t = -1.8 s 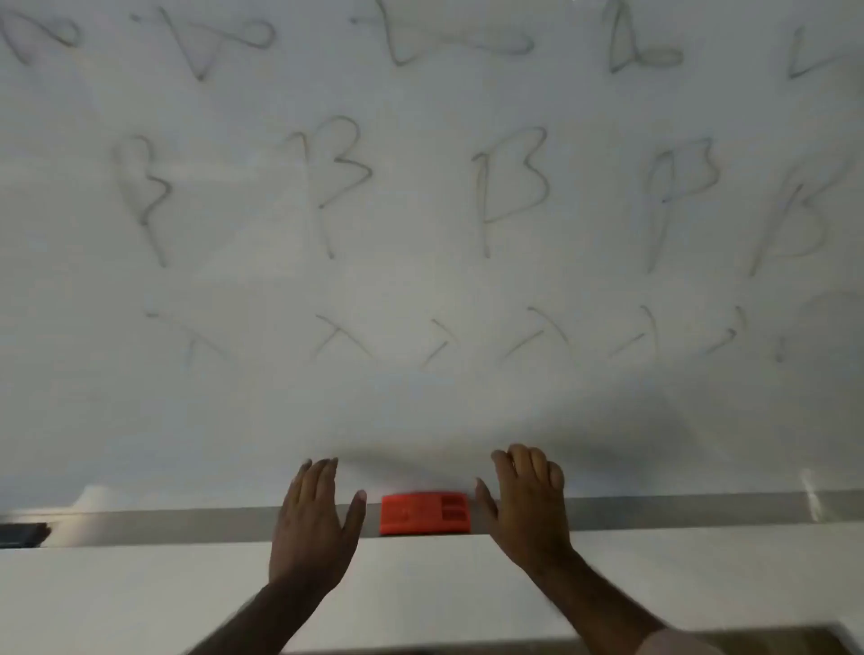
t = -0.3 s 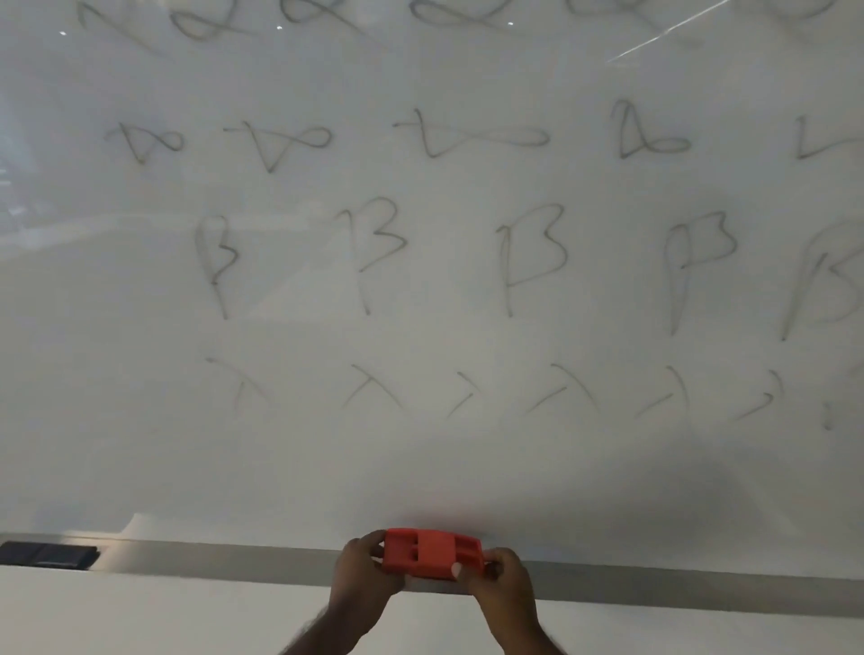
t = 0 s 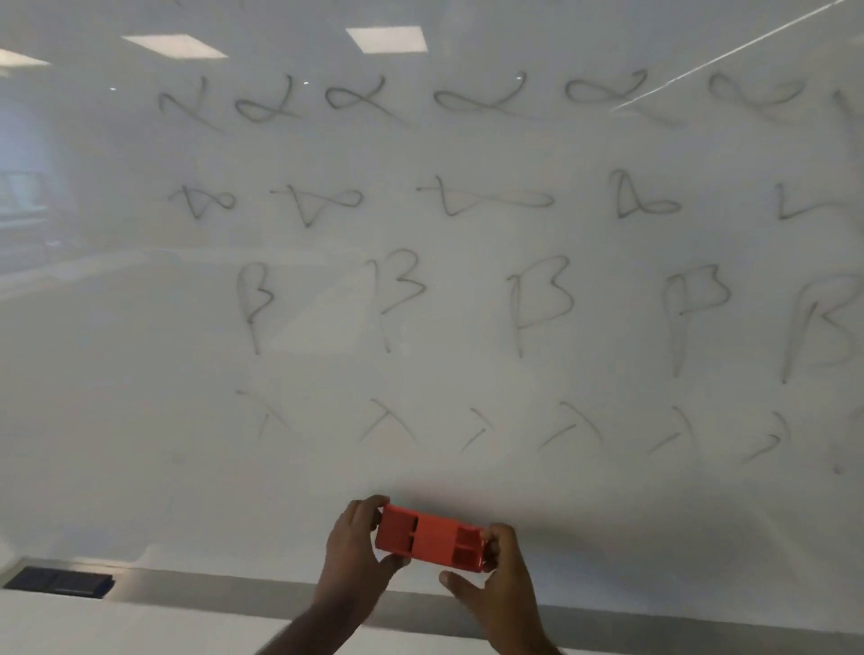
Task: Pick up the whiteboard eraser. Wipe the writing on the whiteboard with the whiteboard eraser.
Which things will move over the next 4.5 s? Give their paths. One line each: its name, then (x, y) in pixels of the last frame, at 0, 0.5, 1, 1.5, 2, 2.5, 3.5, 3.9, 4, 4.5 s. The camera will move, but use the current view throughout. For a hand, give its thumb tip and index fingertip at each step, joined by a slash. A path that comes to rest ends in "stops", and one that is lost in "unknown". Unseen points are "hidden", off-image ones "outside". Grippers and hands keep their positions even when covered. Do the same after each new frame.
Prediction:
red whiteboard eraser: (432, 539) (401, 429) (353, 286) (283, 73) (177, 156) (159, 43) (240, 295) (203, 82) (160, 96) (195, 233)
left hand: (406, 564)/(390, 504) (394, 442)/(357, 389) (354, 308)/(316, 242) (138, 114)/(86, 48) (117, 128)/(82, 62) (117, 135)/(81, 69) (122, 143)/(83, 80) (117, 152)/(88, 93) (112, 154)/(90, 97) (119, 161)/(79, 98)
right hand: (441, 586)/(475, 545) (407, 457)/(439, 402) (373, 319)/(390, 260) (319, 112)/(321, 21) (206, 181)/(202, 110) (196, 96)/(198, 11) (270, 308)/(250, 262) (229, 115)/(236, 35) (193, 131)/(193, 51) (237, 235)/(210, 173)

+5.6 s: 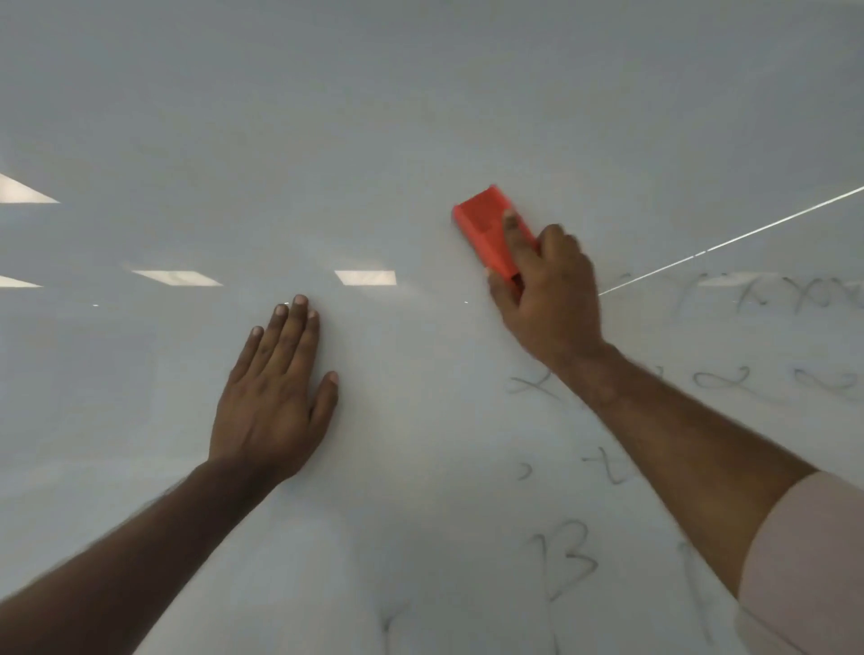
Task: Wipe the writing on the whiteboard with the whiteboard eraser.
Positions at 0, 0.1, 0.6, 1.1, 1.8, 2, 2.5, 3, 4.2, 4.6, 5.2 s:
red whiteboard eraser: (501, 239) (518, 230) (512, 482) (556, 273) (521, 413) (465, 388) outside outside outside (603, 433) (640, 625)
left hand: (327, 370)/(302, 309) (338, 362)/(316, 302) (363, 366)/(337, 308) (363, 379)/(338, 320) (341, 449)/(315, 387) (319, 460)/(287, 403) (319, 508)/(304, 446) (312, 510)/(301, 451) (312, 512)/(299, 452) (366, 491)/(347, 426) (447, 465)/(430, 395)
right hand: (493, 269)/(515, 211) (508, 266)/(535, 211) (537, 497)/(504, 455) (557, 314)/(565, 257) (534, 439)/(523, 386) (461, 419)/(471, 359) outside outside outside (612, 460)/(609, 392) (652, 602)/(615, 581)

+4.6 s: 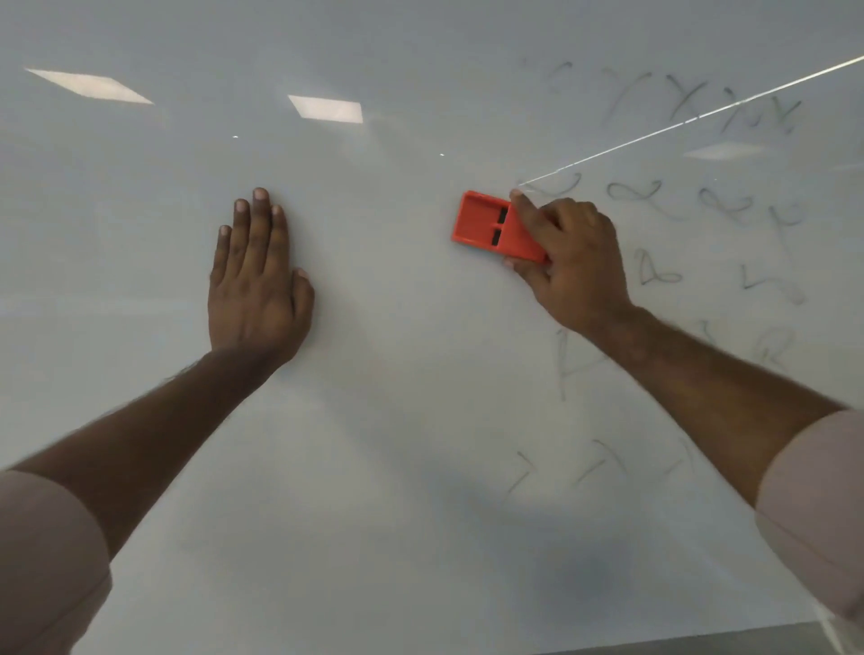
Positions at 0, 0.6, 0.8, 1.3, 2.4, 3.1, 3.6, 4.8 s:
red whiteboard eraser: (510, 230) (511, 381) (537, 228) (527, 200) (553, 165) (740, 96) (699, 103) (838, 231)
left hand: (287, 269)/(263, 205) (364, 251)/(349, 182) (396, 218)/(375, 144) (407, 148)/(398, 66) (463, 139)/(450, 61) (472, 140)/(453, 60) (508, 153)/(493, 77) (514, 154)/(491, 84)
right hand: (513, 255)/(523, 191) (526, 368)/(499, 351) (545, 243)/(543, 187) (537, 228)/(546, 160) (549, 199)/(567, 128) (691, 127)/(751, 66) (684, 139)/(724, 68) (804, 246)/outside

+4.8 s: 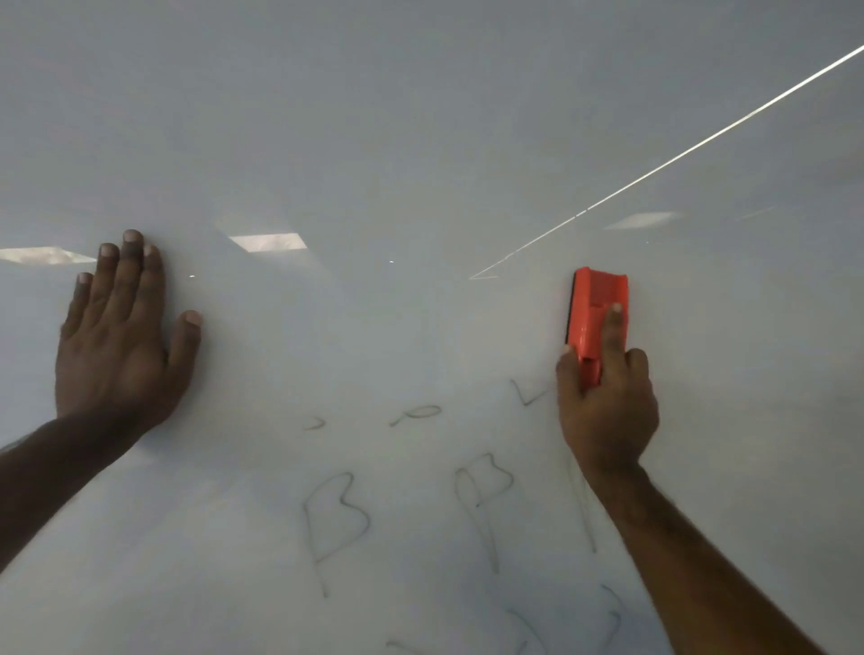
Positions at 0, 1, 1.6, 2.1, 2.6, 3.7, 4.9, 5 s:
red whiteboard eraser: (598, 327) (411, 421) (307, 629) (311, 505) outside outside (471, 442) (477, 390)
left hand: (185, 313)/(142, 249) (193, 361)/(163, 301) (210, 400)/(182, 339) (196, 446)/(178, 387) (192, 460)/(177, 399) (270, 480)/(234, 420) (367, 407)/(342, 351) (373, 398)/(348, 345)
right hand: (569, 349)/(619, 308) (407, 458)/(423, 392) (323, 654)/(294, 610) (306, 545)/(308, 490) outside outside (494, 449)/(479, 414) (501, 405)/(487, 369)

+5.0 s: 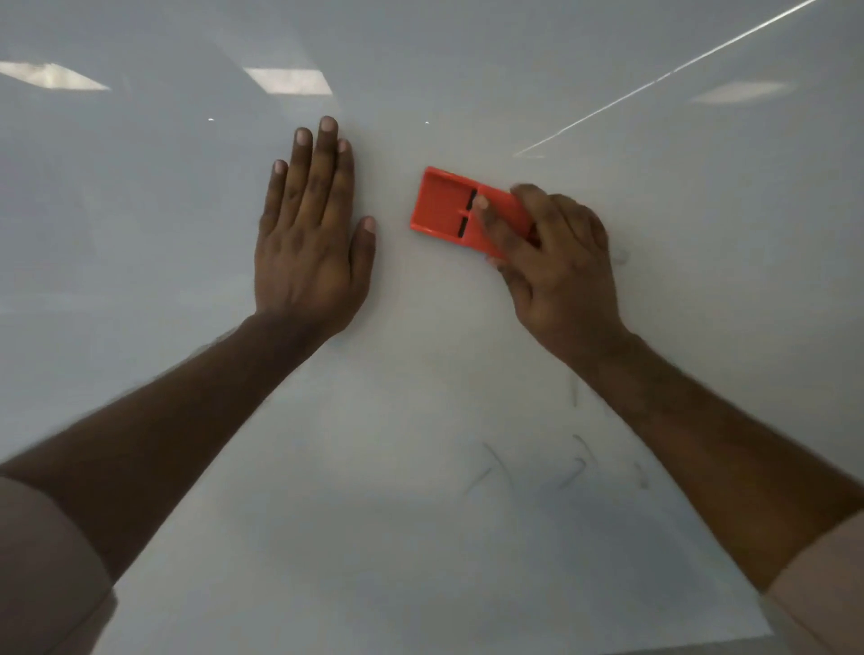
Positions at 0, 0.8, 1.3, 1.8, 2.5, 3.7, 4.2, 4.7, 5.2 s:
red whiteboard eraser: (478, 217) (593, 207) (557, 389) (639, 335) (626, 454) (457, 307) (458, 208) (232, 22) (239, 316)
left hand: (356, 212)/(328, 141) (348, 217)/(325, 148) (349, 217)/(326, 150) (349, 218)/(327, 151) (359, 262)/(331, 198) (282, 296)/(266, 229) (211, 289)/(181, 203) (139, 151)/(83, 63) (119, 204)/(88, 122)
right hand: (504, 240)/(493, 192) (593, 242)/(607, 180) (550, 431)/(548, 388) (624, 370)/(652, 321) (577, 471)/(629, 444) (422, 340)/(459, 284) (439, 254)/(485, 185) (247, 107)/outside (294, 355)/(241, 296)

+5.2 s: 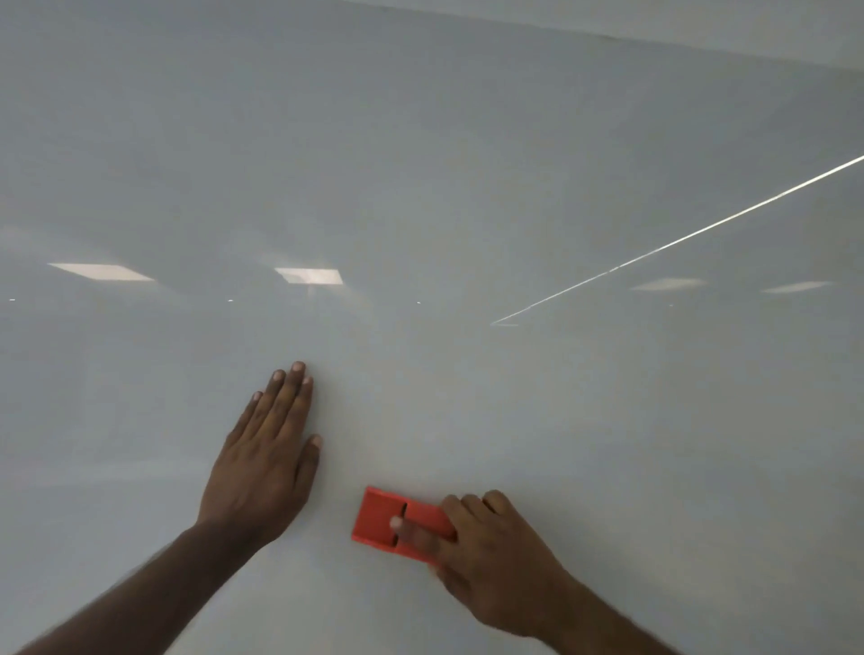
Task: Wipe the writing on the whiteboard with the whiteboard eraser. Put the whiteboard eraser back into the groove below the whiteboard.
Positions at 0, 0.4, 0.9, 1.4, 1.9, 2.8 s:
red whiteboard eraser: (412, 528) (429, 563) outside outside outside outside
left hand: (312, 434)/(300, 377) (312, 481)/(299, 417) outside outside outside outside
right hand: (434, 559)/(403, 508) (439, 612)/(419, 543) outside outside outside outside

